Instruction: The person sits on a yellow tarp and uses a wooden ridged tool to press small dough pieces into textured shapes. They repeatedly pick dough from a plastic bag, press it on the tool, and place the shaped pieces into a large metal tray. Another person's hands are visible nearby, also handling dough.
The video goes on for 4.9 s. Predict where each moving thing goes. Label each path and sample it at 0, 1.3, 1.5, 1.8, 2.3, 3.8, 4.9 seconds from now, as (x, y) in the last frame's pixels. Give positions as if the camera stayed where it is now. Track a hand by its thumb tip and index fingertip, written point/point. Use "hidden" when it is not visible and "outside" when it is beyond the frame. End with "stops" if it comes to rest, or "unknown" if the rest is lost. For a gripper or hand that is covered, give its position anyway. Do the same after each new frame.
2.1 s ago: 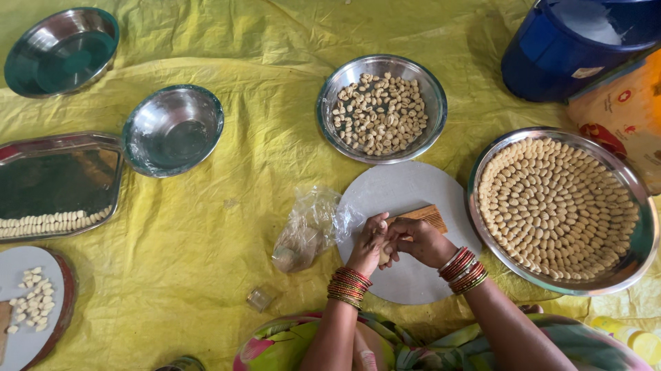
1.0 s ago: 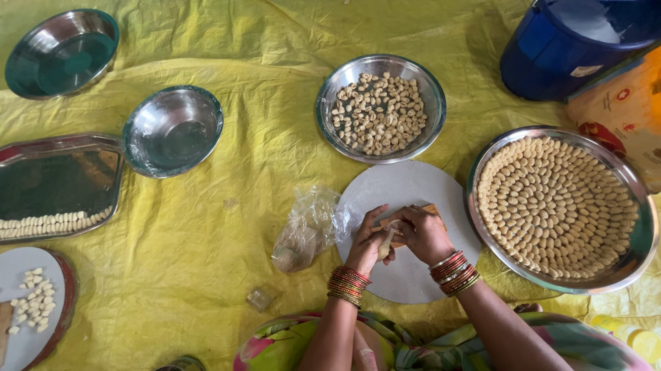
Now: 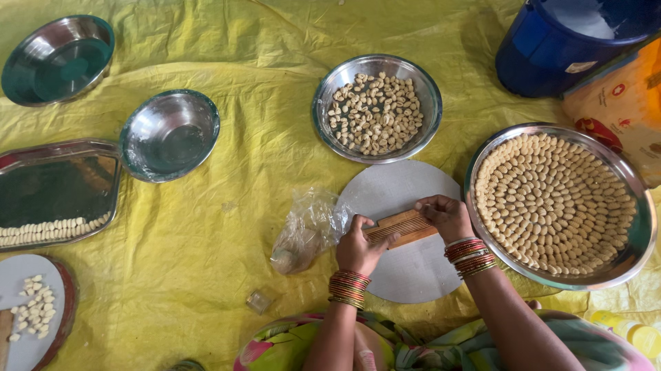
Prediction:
ridged wooden board: (400, 228) (395, 227) (393, 226) (388, 230) stops
small dough piece: (420, 208) (419, 212) (416, 211) (406, 216) (388, 227) (396, 227) (406, 225)
left hand: (395, 236)/(369, 228) (393, 243)/(366, 221) (382, 225)/(373, 238) (377, 227)/(365, 242) (374, 227)/(365, 241) (365, 228)/(356, 242) (367, 225)/(361, 237)
right hand: (418, 207)/(418, 207) (426, 211)/(423, 209) (428, 208)/(422, 207) (414, 215)/(407, 210) (393, 227)/(388, 221) (403, 226)/(400, 221) (408, 224)/(412, 220)

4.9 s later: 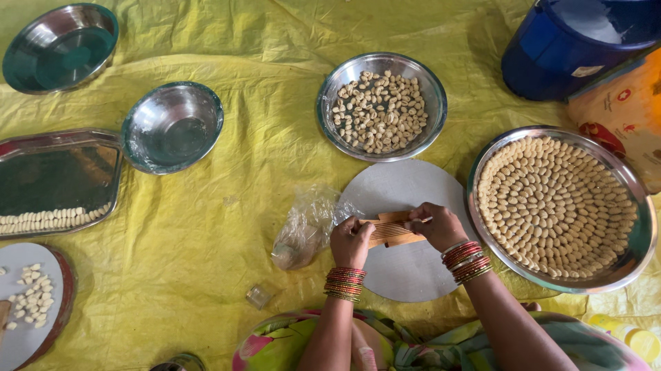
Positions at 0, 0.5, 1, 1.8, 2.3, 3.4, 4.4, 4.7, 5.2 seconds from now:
ridged wooden board: (393, 231) (399, 227) (409, 222) (409, 222) (409, 222) (401, 228) (392, 229) stops
small dough piece: hidden hidden hidden hidden (414, 206) (418, 203) (397, 225) (397, 226) (406, 223)
left hand: (370, 223)/(363, 235) (371, 232)/(360, 234) (370, 212)/(365, 205) (382, 217)/(391, 217) (384, 226)/(374, 203) (376, 251)/(364, 225) (378, 224)/(368, 237) stops
right hand: (411, 224)/(414, 220) (427, 196)/(434, 169) (379, 250)/(372, 226) (389, 230)/(387, 224) (414, 208)/(416, 201) (422, 199)/(416, 209) (398, 228)/(395, 221) (400, 226)/(400, 218) (409, 223)/(408, 218)

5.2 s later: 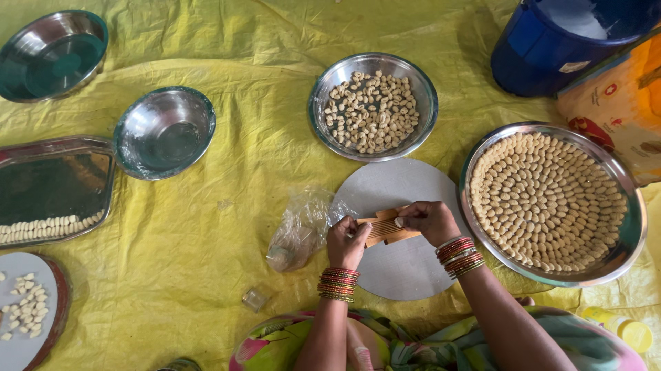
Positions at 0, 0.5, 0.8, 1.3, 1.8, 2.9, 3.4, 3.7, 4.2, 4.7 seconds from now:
ridged wooden board: (387, 228) (389, 227) (390, 227) (387, 230) (395, 226) (403, 222) (403, 222) (403, 222) (403, 222) (398, 227)
left hand: (368, 223)/(358, 236) (367, 223)/(357, 237) (366, 223)/(357, 237) (365, 227)/(356, 241) (357, 230)/(348, 232) (369, 215)/(374, 213) (377, 218)/(382, 211) (378, 219)/(382, 212) (374, 226)/(364, 207) (370, 224)/(354, 224)
right hand: (401, 222)/(400, 216) (411, 218)/(408, 215) (416, 217)/(413, 215) (403, 224)/(412, 217) (391, 256)/(390, 253) (377, 248)/(371, 237) (385, 230)/(380, 226) (386, 225)/(379, 220) (421, 200)/(420, 194) (416, 201)/(416, 198)

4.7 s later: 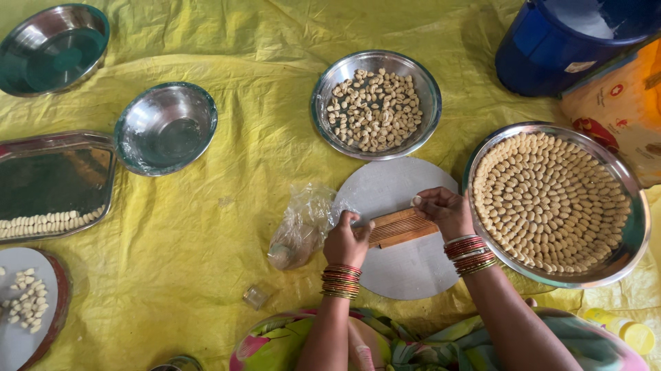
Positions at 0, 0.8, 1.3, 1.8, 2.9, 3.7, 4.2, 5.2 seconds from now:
small dough piece: (417, 200) (412, 200) (419, 201) (413, 203) (394, 224) (402, 223) (408, 221) hidden
left hand: (373, 223)/(357, 222) (376, 257)/(361, 230) (387, 247)/(372, 227) (379, 230)/(371, 222) (374, 227)/(368, 220) (373, 227)/(367, 220) (372, 226)/(367, 221) (366, 230)/(358, 224)
right hand: (419, 199)/(419, 197) (412, 204)/(409, 196) (427, 186)/(417, 207) (417, 205)/(413, 199) (395, 225)/(393, 220) (407, 222)/(405, 218) (415, 223)/(412, 217) (415, 221)/(424, 215)

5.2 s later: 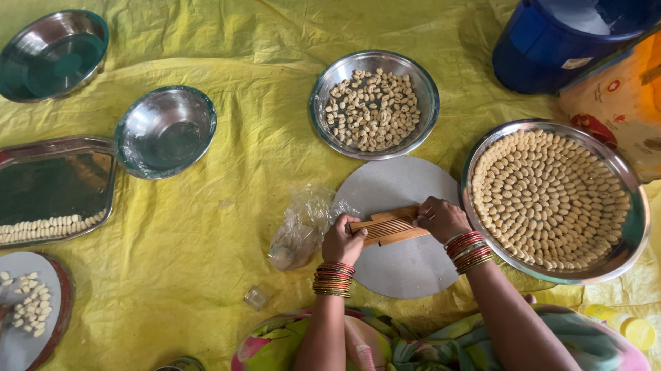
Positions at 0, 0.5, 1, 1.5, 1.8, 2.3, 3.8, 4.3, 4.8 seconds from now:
ridged wooden board: (388, 228) (392, 229) (401, 222) (401, 222) (401, 222) (401, 222) (390, 224) stops
small dough piece: hidden hidden hidden hidden hidden (413, 203) (416, 196) (399, 210) (392, 221)
left hand: (364, 230)/(356, 224) (361, 222)/(350, 221) (370, 210)/(362, 204) (376, 214)/(380, 206) (383, 220)/(381, 205) (375, 235)/(364, 200) (380, 244)/(362, 222) (374, 223)/(363, 236) (371, 224)/(366, 232)
right hand: (413, 220)/(422, 213) (404, 204)/(391, 204) (379, 247)/(368, 231) (385, 238)/(379, 231) (387, 231)/(383, 220) (415, 201)/(415, 197) (416, 192)/(409, 205) (404, 213)/(402, 211) (393, 221)/(392, 216)

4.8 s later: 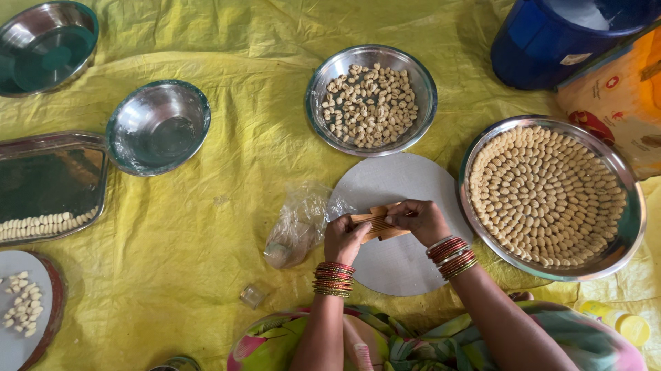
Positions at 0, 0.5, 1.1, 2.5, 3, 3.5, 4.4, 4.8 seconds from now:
ridged wooden board: (383, 222) (383, 222) (385, 221) (384, 218) (390, 217) (397, 212) stops
small dough piece: (389, 220) (395, 219) (404, 216) (401, 234) (399, 149) hidden hidden hidden
left hand: (368, 222)/(363, 230) (368, 223)/(365, 225) (367, 223)/(363, 227) (362, 229)/(349, 233) (355, 215)/(358, 215) (371, 213)/(369, 202) (351, 205)/(367, 200) (319, 207)/(342, 193)
right hand: (390, 220)/(390, 214) (398, 220)/(398, 215) (411, 215)/(410, 213) (398, 229)/(391, 226) (419, 189)/(421, 157) (371, 244)/(365, 232) (373, 251)/(361, 228) (378, 250)/(368, 233)

